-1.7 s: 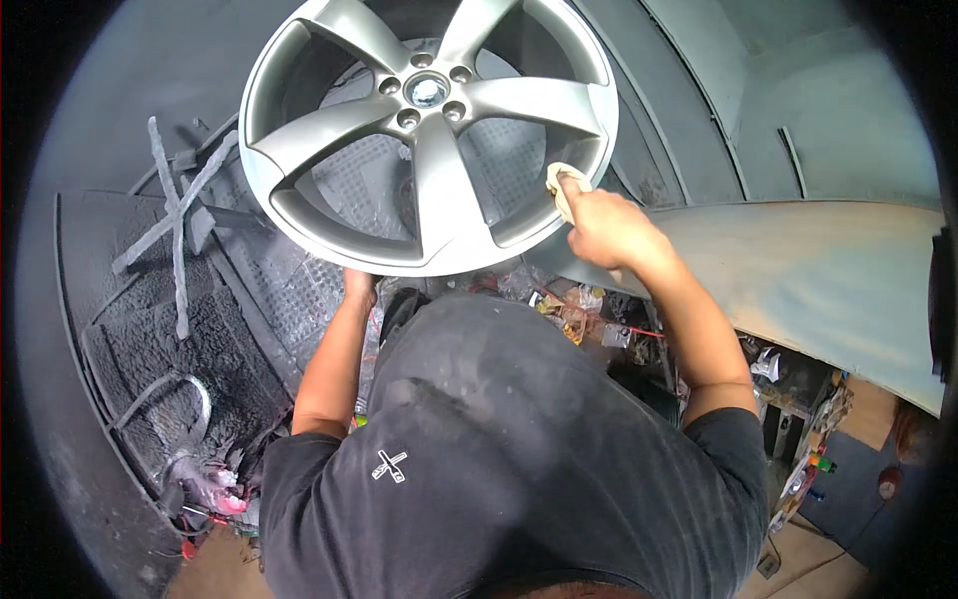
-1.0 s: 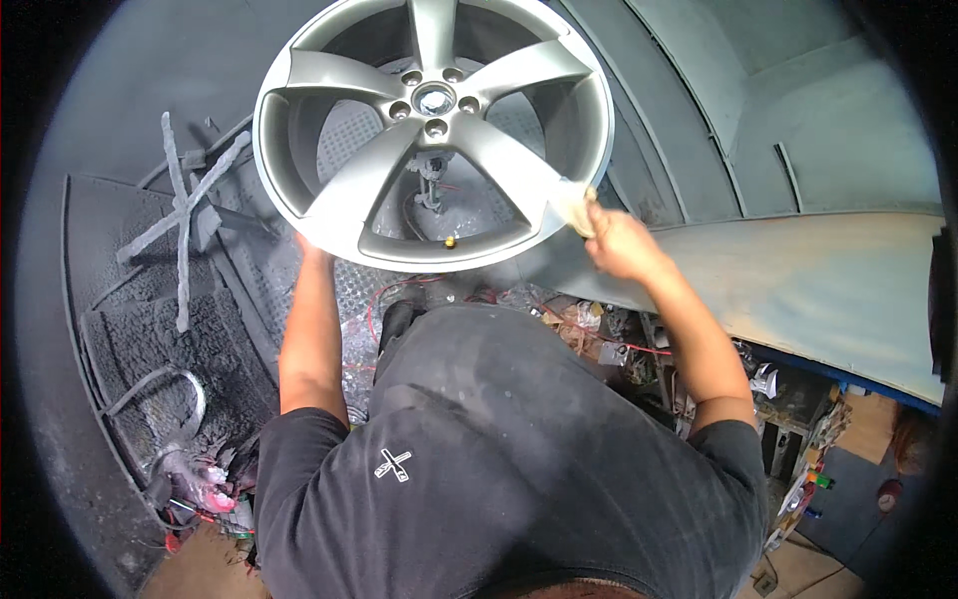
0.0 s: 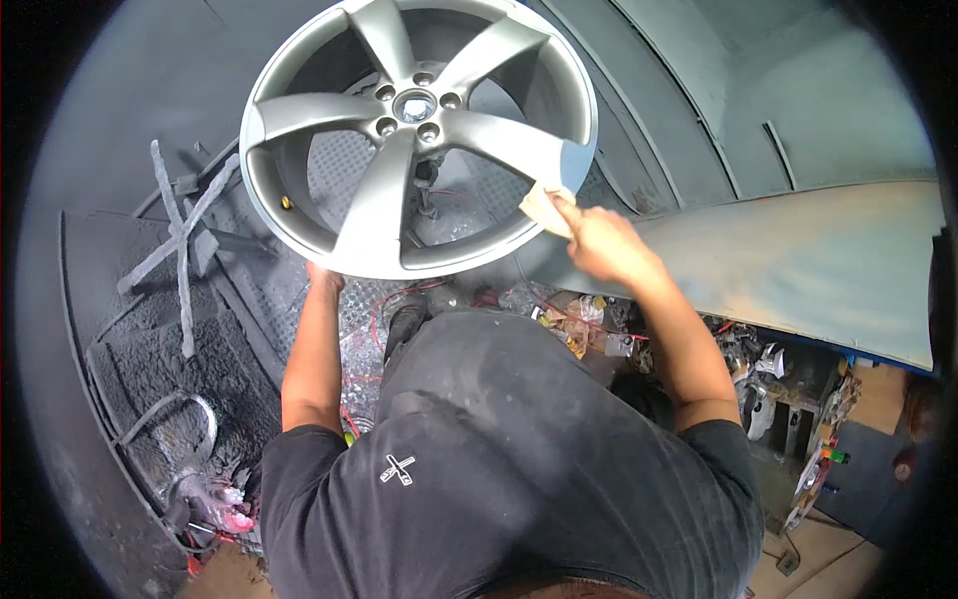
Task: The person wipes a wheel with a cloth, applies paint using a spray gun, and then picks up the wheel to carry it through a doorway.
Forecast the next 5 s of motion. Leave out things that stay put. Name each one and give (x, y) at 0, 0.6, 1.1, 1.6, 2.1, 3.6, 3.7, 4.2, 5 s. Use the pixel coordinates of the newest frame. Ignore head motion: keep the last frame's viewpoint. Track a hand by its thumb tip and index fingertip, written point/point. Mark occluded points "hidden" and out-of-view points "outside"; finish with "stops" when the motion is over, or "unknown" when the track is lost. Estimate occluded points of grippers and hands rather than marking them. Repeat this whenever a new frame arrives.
silver five-spoke alloy wheel: (416, 114) (424, 111) (422, 112) (418, 113) (435, 109) stops
folded beige cloth: (546, 208) (566, 164) (530, 231) (559, 196) (600, 161) hidden hidden hidden hidden
spray gun with metal cup: hidden hidden hidden hidden hidden (180, 496) (180, 496) (181, 495) (462, 357)
red air hose: (392, 299) (392, 299) (392, 299) (392, 299) (392, 299) (392, 299) (392, 299) (287, 582) (372, 406)
left hand: (320, 236)/(329, 230) (395, 265)/(415, 263) (350, 238)/(364, 237) (319, 222)/(330, 221) (327, 225)/(344, 226) (393, 475)/(392, 475) (323, 483)/(324, 480) (230, 523)/(234, 521) (422, 433)/(407, 414)
right hand: (581, 245)/(553, 195) (597, 192)/(565, 154) (545, 265)/(536, 225) (574, 234)/(567, 187) (590, 200)/(610, 163) (515, 391)/(518, 387) (495, 378)/(502, 375) (401, 417)/(398, 399) (432, 364)/(465, 334)

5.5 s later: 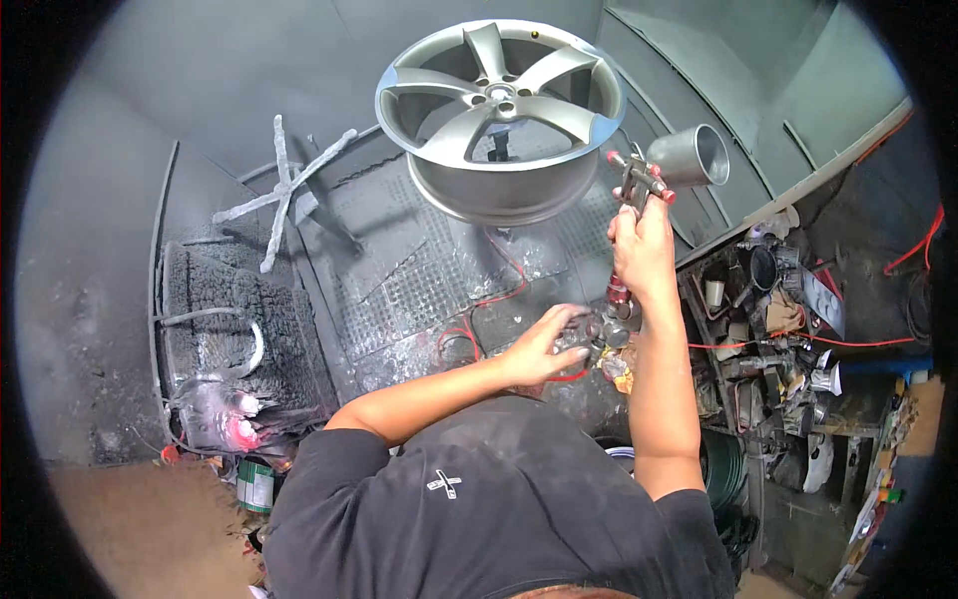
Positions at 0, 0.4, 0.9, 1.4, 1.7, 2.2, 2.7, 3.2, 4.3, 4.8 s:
spray gun with metal cup: (653, 177) (579, 193) (595, 32) (604, 144) (582, 211) (682, 217) (555, 183) (584, 140) (617, 146) (641, 154)
red air hose: (476, 341) (481, 342) (554, 294) (514, 262) (498, 301) (562, 369) (537, 287) (519, 293) (526, 301) (538, 307)
left hand: (582, 353)/(588, 313) (456, 229)/(463, 215) (436, 120)/(443, 123) (498, 242)/(542, 250) (497, 230)/(508, 231) (502, 324)/(514, 329) (432, 202)/(440, 211) (439, 211)/(450, 213) (496, 236)/(502, 234) (491, 234)/(499, 237)
right hand: (632, 207)/(632, 190) (580, 249)/(565, 206) (587, 80)/(586, 64) (608, 218)/(601, 203) (588, 303)/(570, 257) (668, 271)/(668, 235) (585, 310)/(584, 266) (621, 267)/(634, 239) (646, 295)/(655, 276) (660, 286)/(667, 272)

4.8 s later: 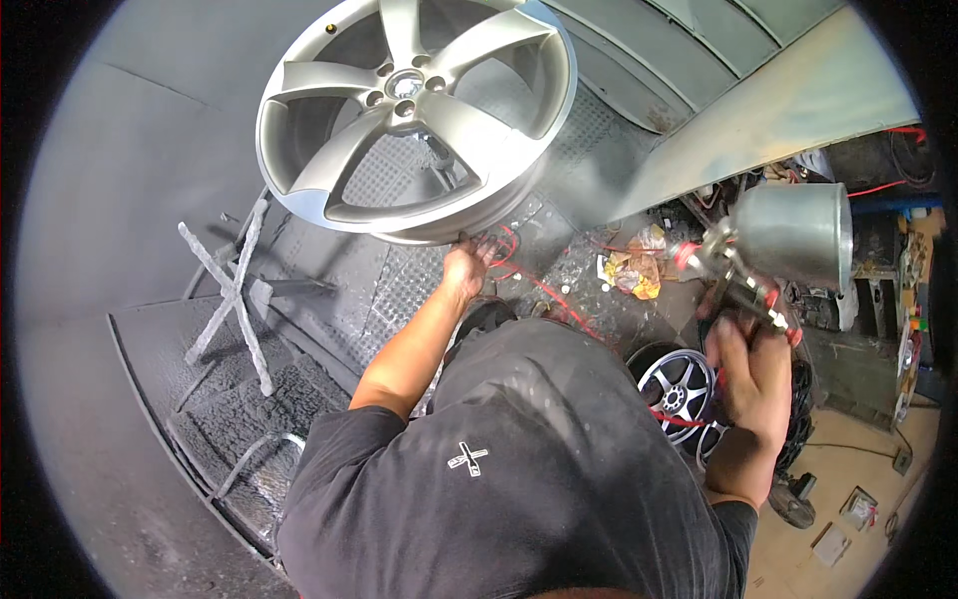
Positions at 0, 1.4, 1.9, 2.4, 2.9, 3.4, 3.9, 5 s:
spray gun with metal cup: (745, 273) (713, 287) (769, 225) (795, 213) (756, 252) (711, 294) (773, 231) (759, 244)
red air hose: (551, 292) (538, 282) (565, 282) (589, 292) (562, 280) (552, 272) (565, 283) (563, 280)
left hand: (465, 236)/(472, 231) (455, 245)/(462, 236) (417, 243)/(428, 237) (380, 243)/(393, 243) (443, 250)/(461, 244) (427, 249)/(438, 244) (392, 245)/(406, 245) (440, 249)/(451, 241)
right hand: (724, 323)/(724, 296) (702, 342)/(700, 305) (749, 264)/(748, 244) (773, 241)/(774, 222) (734, 298)/(732, 280) (700, 348)/(695, 306) (758, 267)/(752, 252) (733, 287)/(736, 258)

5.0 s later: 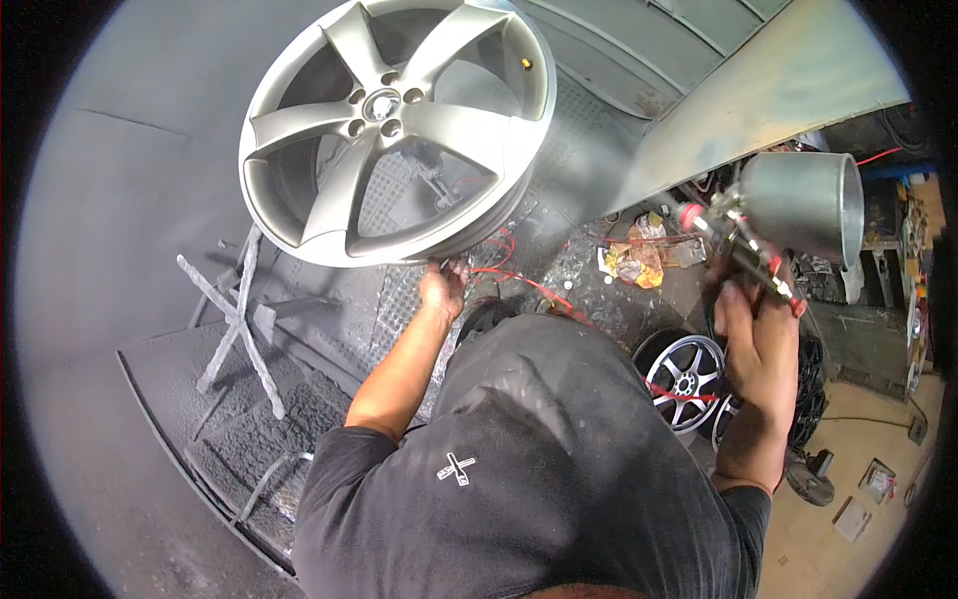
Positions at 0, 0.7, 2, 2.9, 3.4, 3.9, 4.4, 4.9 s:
spray gun with metal cup: (754, 243) (746, 253) (760, 238) (779, 219) (725, 284) (692, 305) (773, 228) (725, 297)
red air hose: (551, 295) (595, 302) (590, 301) (574, 306) (541, 297) (540, 294) (557, 298) (551, 295)
left hand: (435, 260)/(445, 251) (397, 256)/(405, 249) (432, 259)/(442, 249) (359, 256)/(370, 247) (421, 260)/(432, 250) (412, 257)/(426, 248) (354, 253)/(363, 249) (403, 259)/(413, 250)
right hand: (729, 290)/(731, 259) (725, 299)/(724, 268) (732, 279)/(735, 252) (764, 254)/(757, 240) (711, 340)/(707, 321) (685, 357)/(681, 311) (752, 267)/(747, 263) (713, 350)/(703, 328)

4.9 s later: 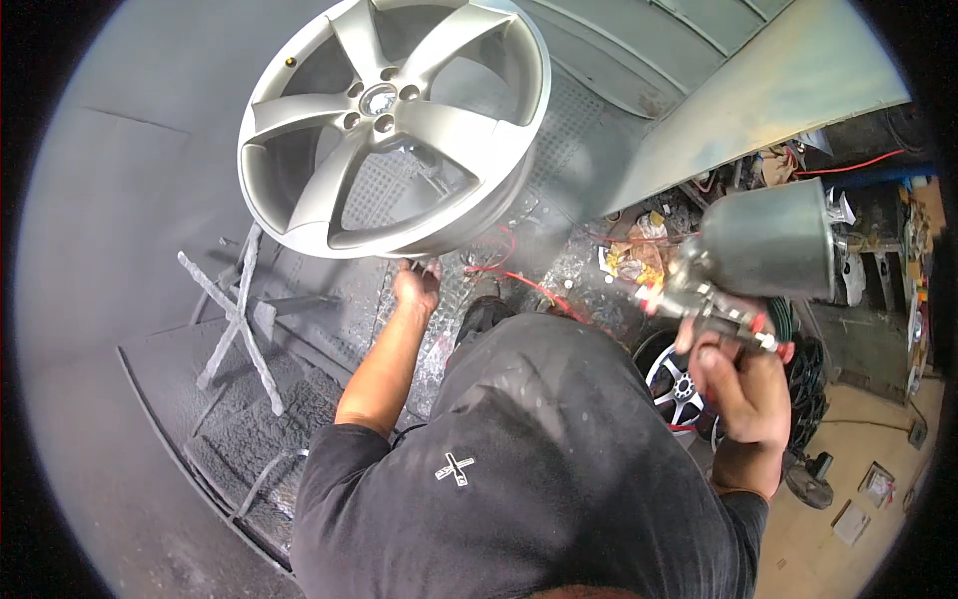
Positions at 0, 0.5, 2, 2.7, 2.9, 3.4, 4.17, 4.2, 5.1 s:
spray gun with metal cup: (724, 297) (787, 238) (788, 237) (768, 257) (787, 233) (691, 255) outside outside (738, 142)
red air hose: (546, 294) (565, 298) (541, 287) (541, 286) (532, 290) (454, 304) (449, 329) (451, 326) (523, 290)
left hand: (402, 257)/(413, 249) (364, 250)/(378, 247) (466, 241)/(470, 239) (474, 236)/(479, 234) (470, 239)/(473, 235) (421, 254)/(428, 262) (423, 249)/(432, 252) (432, 249)/(441, 252) (360, 252)/(372, 247)
right hand: (711, 350)/(702, 328) (762, 271)/(755, 260) (766, 282)/(769, 249) (751, 307)/(749, 274) (765, 280)/(768, 245) (694, 310)/(689, 274) (380, 36)/(385, 28) (378, 28)/(384, 25) (730, 190)/(731, 151)

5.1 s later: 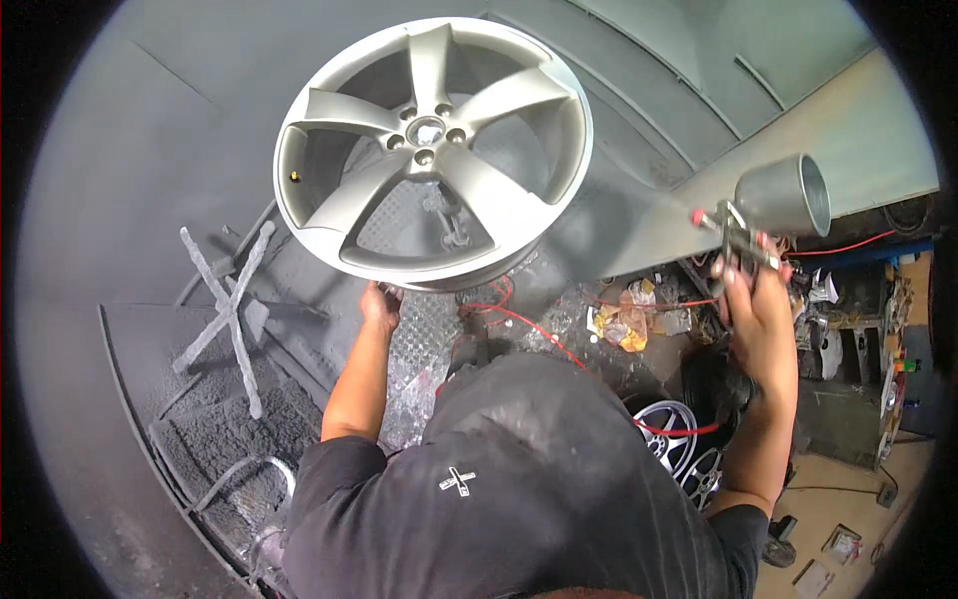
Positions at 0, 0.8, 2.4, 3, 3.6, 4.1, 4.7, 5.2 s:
spray gun with metal cup: (748, 234) (701, 347) (681, 174) (561, 317) (506, 435) (505, 536) (444, 562) (441, 577)
red air hose: (546, 335) (498, 342) (515, 311) (568, 367) (552, 440) (502, 504) hidden hidden
left hand: (371, 273)/(383, 270) (443, 293)/(449, 283) (465, 372)/(473, 384) (507, 456)/(496, 457) (569, 538)/(572, 537) (592, 549)/(604, 537) (576, 535)/(577, 533) (586, 524)/(590, 518)
right hand: (736, 272)/(741, 239) (690, 407)/(687, 386) (664, 193)/(661, 181) (580, 350)/(561, 332) (541, 444)/(516, 432) (536, 531)/(511, 531) (466, 551)/(450, 556) (456, 568)/(444, 569)

